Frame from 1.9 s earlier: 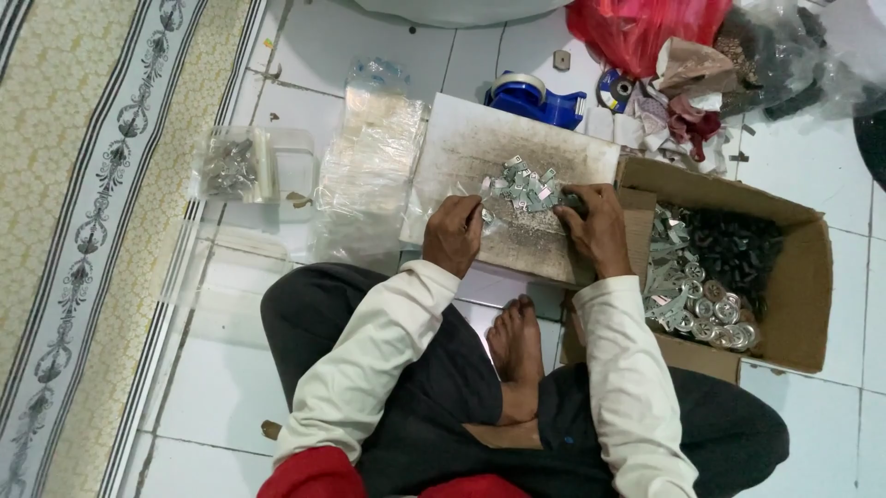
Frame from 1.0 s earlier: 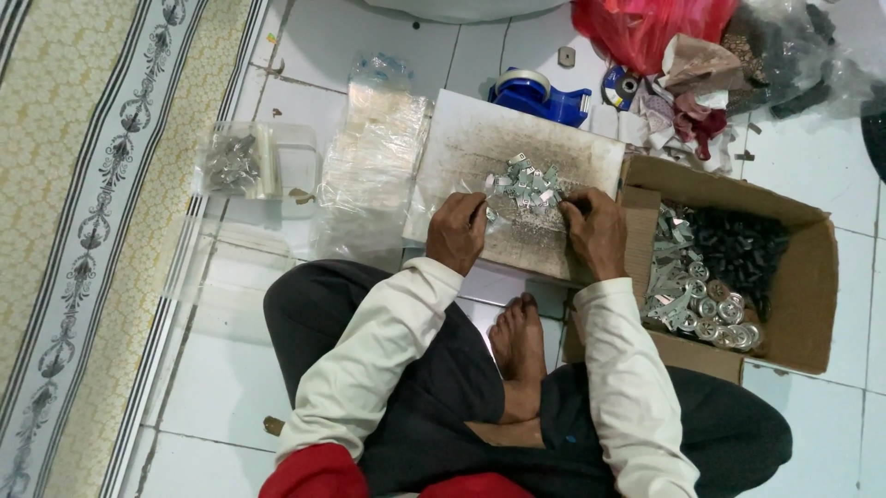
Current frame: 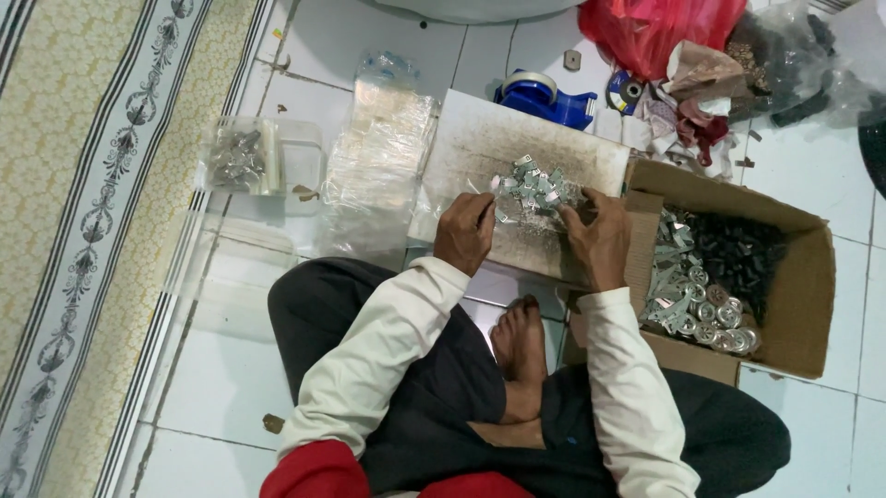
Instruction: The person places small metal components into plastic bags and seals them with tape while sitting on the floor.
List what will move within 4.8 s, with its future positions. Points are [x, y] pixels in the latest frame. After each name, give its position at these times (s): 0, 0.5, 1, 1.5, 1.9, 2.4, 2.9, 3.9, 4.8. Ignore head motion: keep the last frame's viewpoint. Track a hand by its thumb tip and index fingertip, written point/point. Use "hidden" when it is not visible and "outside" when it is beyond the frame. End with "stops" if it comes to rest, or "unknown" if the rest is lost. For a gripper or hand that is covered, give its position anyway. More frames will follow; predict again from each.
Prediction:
right hand: [563, 210]/[584, 193] [549, 204]/[563, 191] [558, 201]/[563, 189] [573, 195]/[580, 181] [516, 223]/[527, 202] [560, 197]/[558, 180] [557, 203]/[563, 197] [557, 191]/[557, 180] [548, 186]/[550, 187]

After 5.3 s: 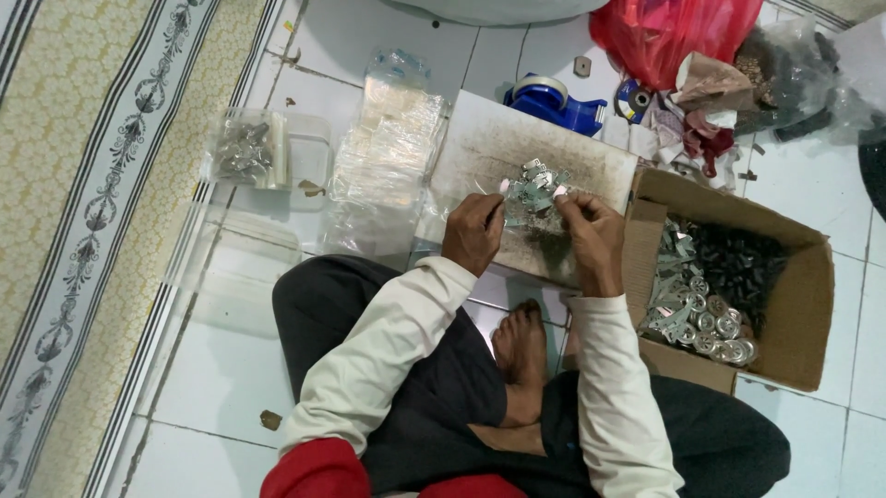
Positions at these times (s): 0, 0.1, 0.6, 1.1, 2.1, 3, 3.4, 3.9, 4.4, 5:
right hand: [559, 198]/[561, 203] [539, 202]/[542, 203] [518, 208]/[517, 195] [526, 178]/[557, 177] [573, 185]/[585, 184] [515, 208]/[519, 194] [516, 204]/[507, 189] [524, 216]/[564, 189] [540, 211]/[559, 193] [558, 204]/[565, 197]

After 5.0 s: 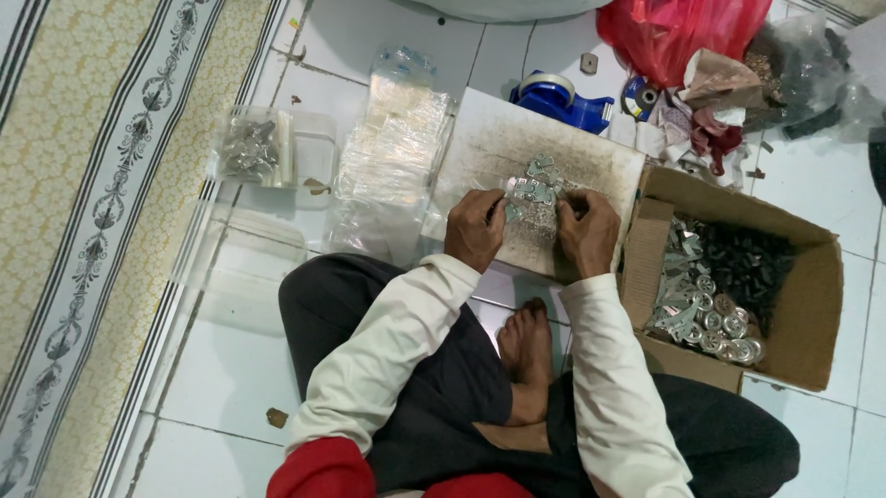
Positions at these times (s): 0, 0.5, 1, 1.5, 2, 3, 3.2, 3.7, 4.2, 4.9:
right hand: [562, 202]/[569, 195] [560, 200]/[569, 194] [513, 214]/[509, 199] [562, 194]/[552, 180] [552, 218]/[552, 209] [543, 205]/[560, 188] [537, 201]/[549, 190] [537, 206]/[546, 193] [552, 203]/[560, 196] [510, 202]/[510, 181]

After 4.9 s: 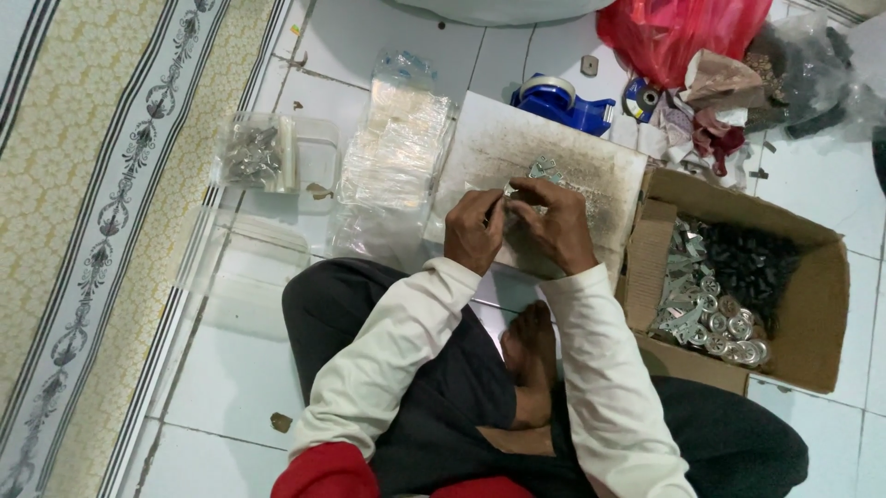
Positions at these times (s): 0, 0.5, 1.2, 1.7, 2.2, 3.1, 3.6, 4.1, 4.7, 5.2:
bunch of small flat metal pieces: [537, 174] [522, 194] [530, 192] [530, 193] [531, 195] [519, 198] [512, 200] [542, 199] [547, 199] [549, 199]
right hand: [509, 204]/[509, 182] [558, 186]/[524, 157] [570, 198]/[550, 172] [566, 201]/[573, 194] [561, 215]/[567, 207] [508, 205]/[503, 188] [532, 207]/[506, 181] [549, 204]/[546, 191] [552, 193]/[554, 185] [506, 208]/[501, 203]

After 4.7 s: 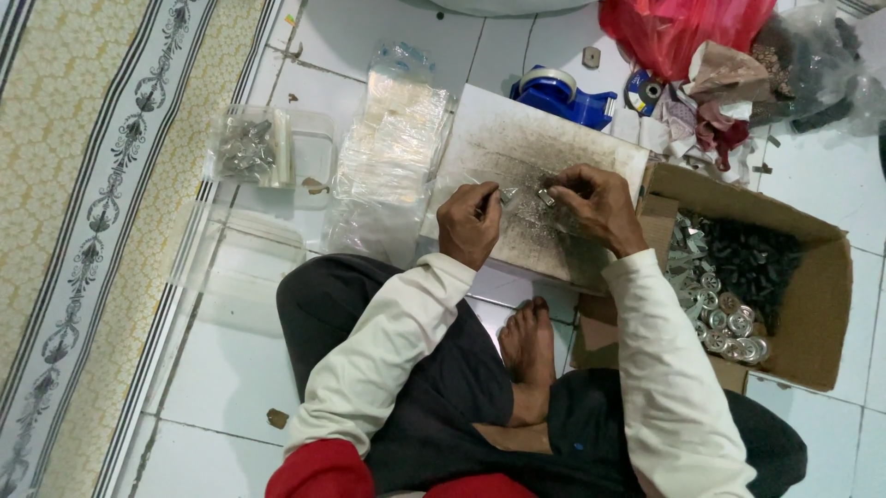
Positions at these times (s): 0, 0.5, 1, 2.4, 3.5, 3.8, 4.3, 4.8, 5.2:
clear plastic bag: [446, 199] [447, 199] [444, 199] [446, 198] [443, 200] [501, 211] [581, 221] [580, 238] [599, 234]
bunch of small flat metal pieces: [545, 196] [548, 196] [550, 196] [516, 198] [496, 190] hidden hidden hidden hidden
left hand: [496, 193]/[497, 187] [497, 193]/[498, 185] [494, 189]/[496, 184] [494, 193]/[495, 186] [490, 185]/[491, 180] [501, 192]/[502, 186] [575, 169]/[574, 133] [559, 252]/[569, 235] [589, 238]/[576, 227]
right hand: [551, 189]/[554, 181] [504, 204]/[499, 199] [575, 210]/[544, 179] [529, 203]/[537, 197] [511, 202]/[497, 192] [506, 230]/[509, 217] [586, 211]/[602, 204] [598, 256]/[596, 235] [622, 268]/[638, 243]

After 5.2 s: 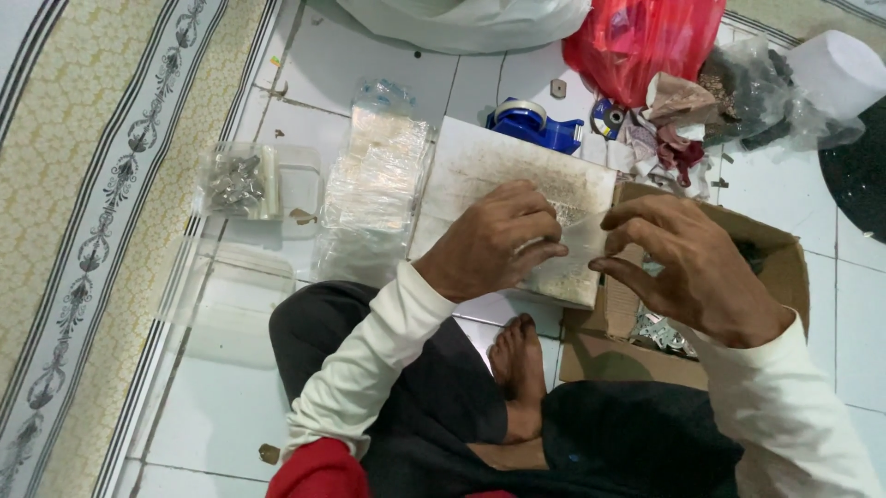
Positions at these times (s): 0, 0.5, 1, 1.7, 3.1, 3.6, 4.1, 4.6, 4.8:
clear plastic bag: [574, 246] [578, 247] [567, 229] [532, 234] stops
bunch of small flat metal pieces: hidden hidden [528, 250] [541, 197] [533, 206] stops
left hand: [566, 250]/[553, 240] [574, 255]/[556, 241] [557, 205]/[552, 198] [504, 310]/[510, 299] [483, 279]/[494, 274] [491, 265]/[488, 247] [492, 262]/[507, 260] [498, 274]/[502, 269] [496, 275]/[499, 272]
right hand: [598, 277]/[609, 252] [607, 274]/[618, 248] [606, 220]/[628, 171] [541, 316]/[536, 301] [545, 291]/[537, 289] [548, 278]/[564, 248] [544, 274]/[556, 254] [540, 280]/[542, 265] [530, 294]/[546, 254]

